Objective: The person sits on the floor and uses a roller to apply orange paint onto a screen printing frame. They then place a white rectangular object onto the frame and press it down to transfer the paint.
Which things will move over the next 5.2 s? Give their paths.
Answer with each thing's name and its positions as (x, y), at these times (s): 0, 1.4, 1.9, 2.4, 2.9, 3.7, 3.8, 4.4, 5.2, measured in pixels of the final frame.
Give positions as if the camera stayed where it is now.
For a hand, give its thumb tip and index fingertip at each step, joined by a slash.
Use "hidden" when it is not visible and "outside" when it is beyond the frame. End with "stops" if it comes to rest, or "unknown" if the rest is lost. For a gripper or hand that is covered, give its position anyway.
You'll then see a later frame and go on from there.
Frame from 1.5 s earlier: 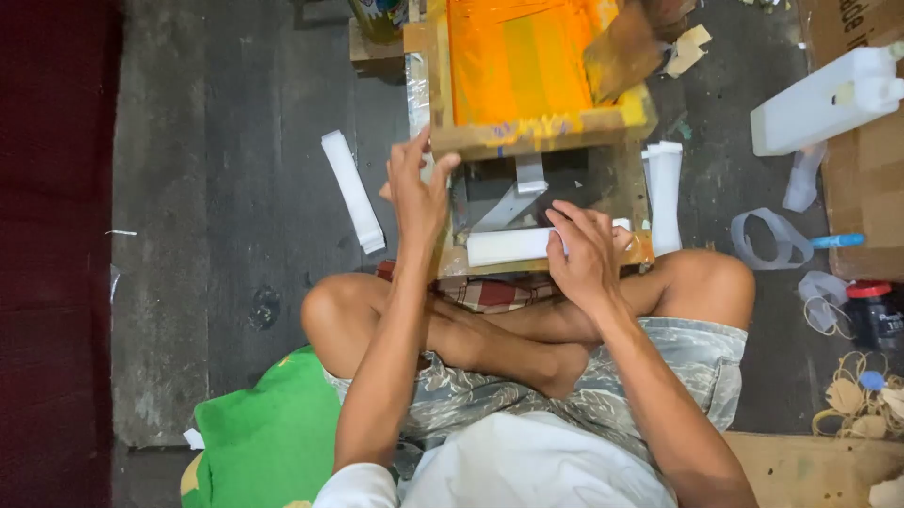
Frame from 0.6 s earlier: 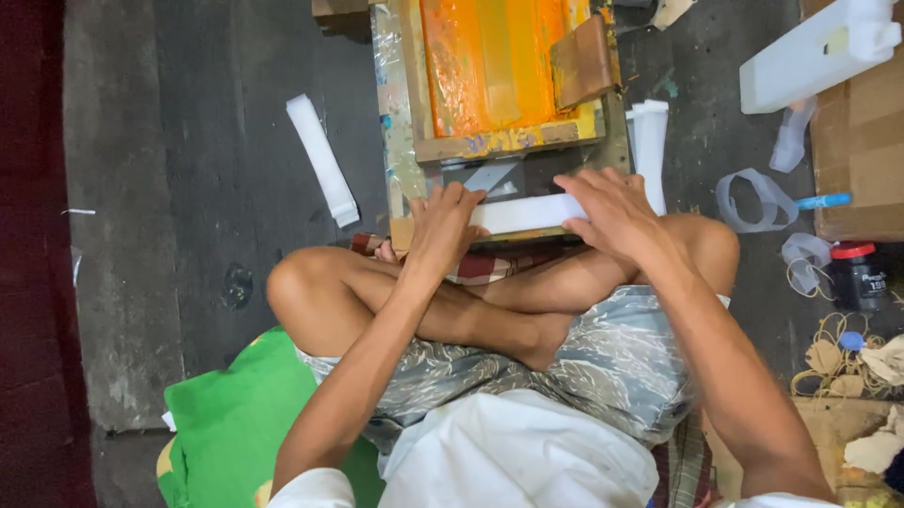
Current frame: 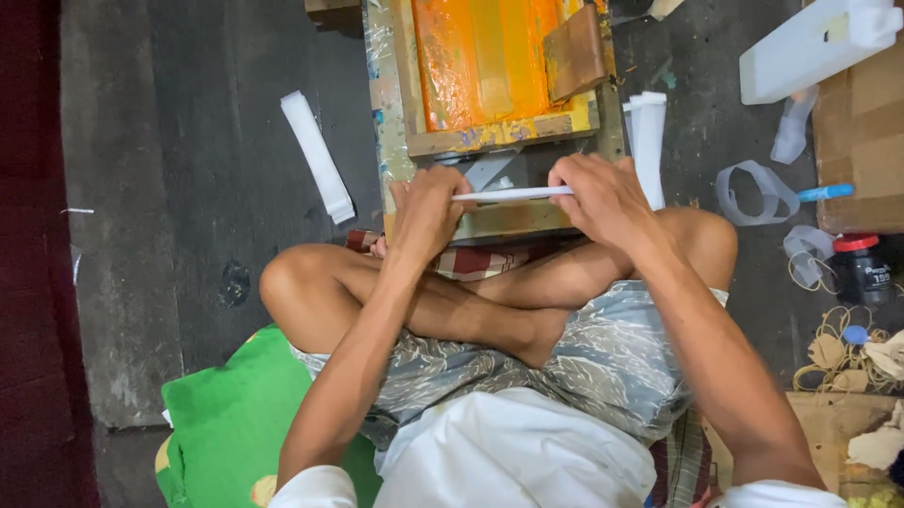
wooden screen printing frame with orange paint: (492, 45) (492, 45) (492, 45) (492, 45) (492, 45) (480, 8) stops
wooden squeegee: (576, 54) (576, 54) (576, 54) (576, 54) (576, 54) outside outside (489, 87) outside
left hand: (461, 212)/(465, 198) (450, 198)/(436, 158) (468, 209)/(464, 169) (472, 208)/(469, 172) (472, 195)/(459, 156) (436, 24)/(433, 4) (436, 25)/(432, 1) (447, 96)/(459, 85) (447, 6)/outside
right hand: (557, 200)/(563, 190) (594, 179)/(599, 141) (576, 202)/(562, 158) (592, 192)/(583, 140) (596, 180)/(597, 130) outside outside (510, 97)/(507, 60) outside

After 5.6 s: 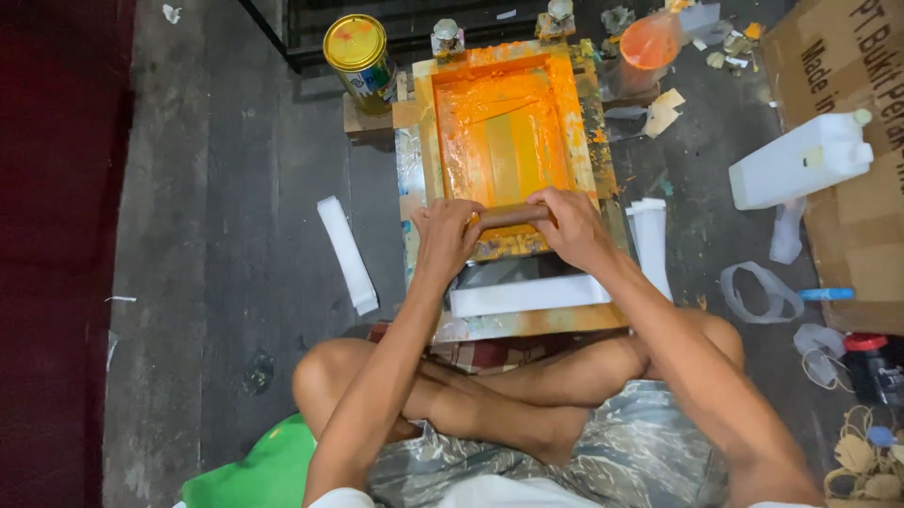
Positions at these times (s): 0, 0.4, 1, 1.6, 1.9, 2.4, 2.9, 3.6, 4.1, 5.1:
wooden squeegee: (511, 216) (508, 194) (500, 127) (512, 220) (508, 198) (500, 123) (508, 189) (506, 178) (501, 139) (506, 176)
left hand: (482, 221)/(483, 214) (482, 214)/(468, 175) (469, 140)/(473, 125) (476, 228)/(484, 209) (481, 221)/(473, 183) (473, 139)/(471, 116) (471, 200)/(480, 188) (482, 203)/(468, 161) (468, 152)/(477, 137) (477, 201)/(469, 161)
right hand: (535, 214)/(530, 208) (527, 207)/(536, 161) (519, 133)/(518, 116) (540, 225)/(536, 212) (534, 213)/(536, 169) (518, 137)/(519, 108) (536, 192)/(528, 180) (530, 195)/(534, 148) (529, 146)/(519, 129) (531, 193)/(536, 146)

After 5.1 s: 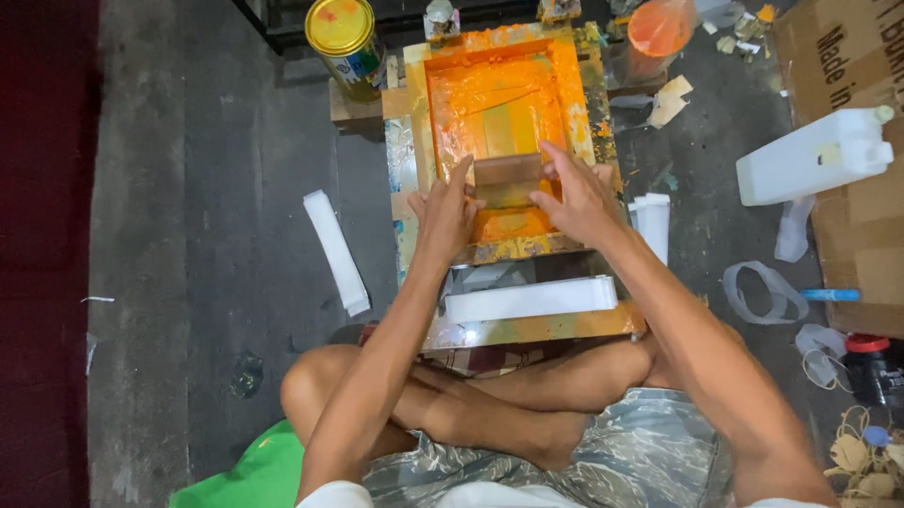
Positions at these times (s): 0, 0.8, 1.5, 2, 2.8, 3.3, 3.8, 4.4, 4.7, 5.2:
wooden squeegee: (507, 179) (510, 195) (505, 176) (504, 130) (511, 213) (500, 119) (508, 191) (508, 191) (500, 133) (502, 171)
left hand: (476, 205)/(467, 161) (475, 207)/(480, 197) (476, 199)/(467, 160) (469, 142)/(476, 128) (480, 234)/(474, 194) (468, 142)/(469, 119) (469, 201)/(481, 185) (477, 216)/(470, 173) (472, 158)/(467, 118) (464, 183)/(473, 167)
right hand: (534, 197)/(540, 146) (538, 195)/(529, 191) (532, 192)/(535, 145) (531, 135)/(527, 118) (534, 225)/(535, 192) (522, 129)/(530, 104) (538, 198)/(534, 182) (533, 205)/(537, 158) (522, 144)/(529, 102) (533, 178)/(528, 164)

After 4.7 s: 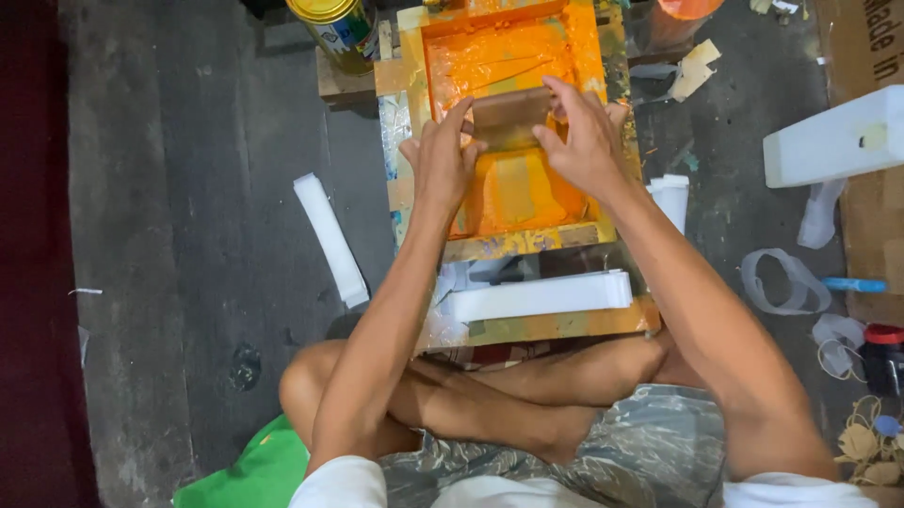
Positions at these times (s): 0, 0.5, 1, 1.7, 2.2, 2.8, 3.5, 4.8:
wooden squeegee: (510, 117) (512, 160) (522, 222) (506, 99) (519, 210) (511, 155) (515, 171) (511, 133)
left hand: (477, 145)/(472, 99) (468, 173)/(479, 156) (483, 236)/(481, 203) (464, 115)/(476, 96) (478, 218)/(487, 203) (471, 174)/(465, 121) (471, 188)/(480, 169) (458, 141)/(479, 123)
right hand: (534, 129)/(543, 80) (546, 168)/(541, 153) (555, 234)/(553, 196) (530, 105)/(528, 86) (555, 215)/(545, 203) (536, 170)/(541, 119) (547, 178)/(539, 167) (539, 136)/(534, 123)

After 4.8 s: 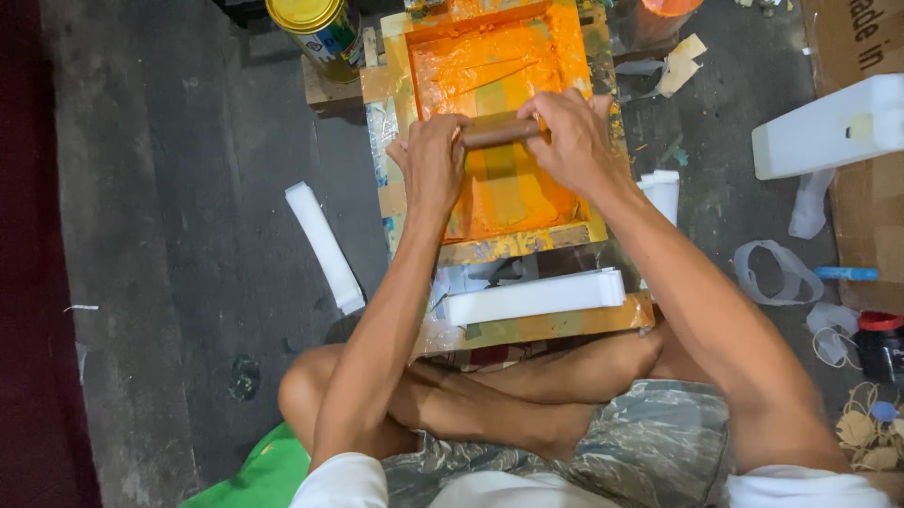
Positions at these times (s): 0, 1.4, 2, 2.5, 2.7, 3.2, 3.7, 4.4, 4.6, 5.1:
wooden squeegee: (500, 133) (497, 108) (510, 218) (596, 162) (587, 169) (588, 160) stops
left hand: (448, 142)/(468, 124) (455, 120)/(470, 112) (474, 251)/(480, 218) (514, 292)/(462, 217) (513, 290)/(466, 214) (491, 289)/(438, 234) (490, 296)/(468, 267) (470, 286)/(409, 245) (456, 282)/(408, 240) (448, 268)/(407, 228)
right hand: (529, 135)/(523, 122) (528, 114)/(517, 100) (549, 242)/(538, 230) (589, 199)/(612, 214) (586, 205)/(602, 215) (609, 265)/(636, 244) (641, 330)/(644, 303) (573, 304)/(569, 275) (556, 291)/(553, 266) (532, 286)/(525, 276)

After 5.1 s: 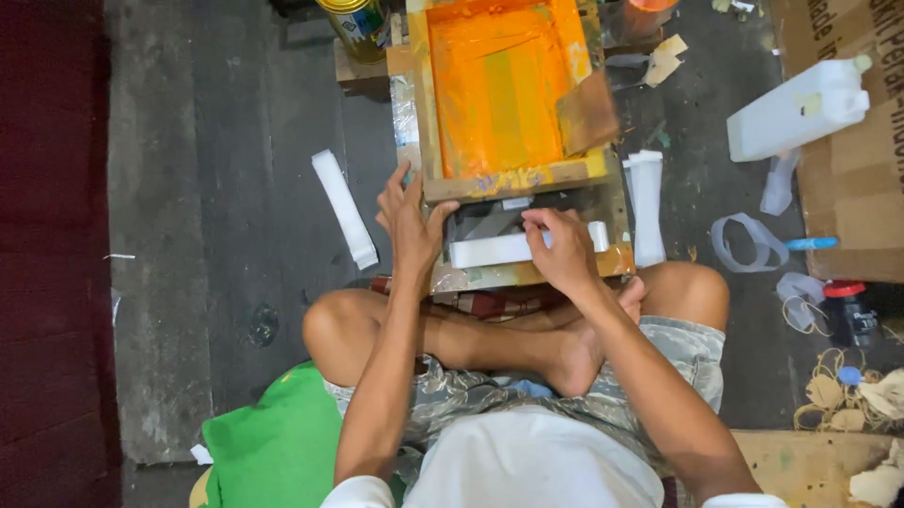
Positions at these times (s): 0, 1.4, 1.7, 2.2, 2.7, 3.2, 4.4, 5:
thin translucent white strip: (517, 202) (414, 170) (307, 171) (321, 198) (340, 194) (336, 197) hidden hidden
thin translucent white strip: hidden hidden hidden hidden hidden hidden (516, 245) (536, 211)
left hand: (459, 202)/(426, 168) (447, 219)/(424, 191) (313, 209)/(311, 204) (335, 213)/(341, 213) (339, 214)/(326, 201) (343, 219)/(331, 200) (465, 259)/(452, 245) (453, 240)/(455, 243)
right hand: (530, 227)/(524, 219) (469, 154)/(473, 138) (328, 165)/(326, 155) (347, 238)/(344, 230) (358, 208)/(360, 197) (351, 213)/(348, 199) (554, 239)/(573, 211) (586, 248)/(632, 220)

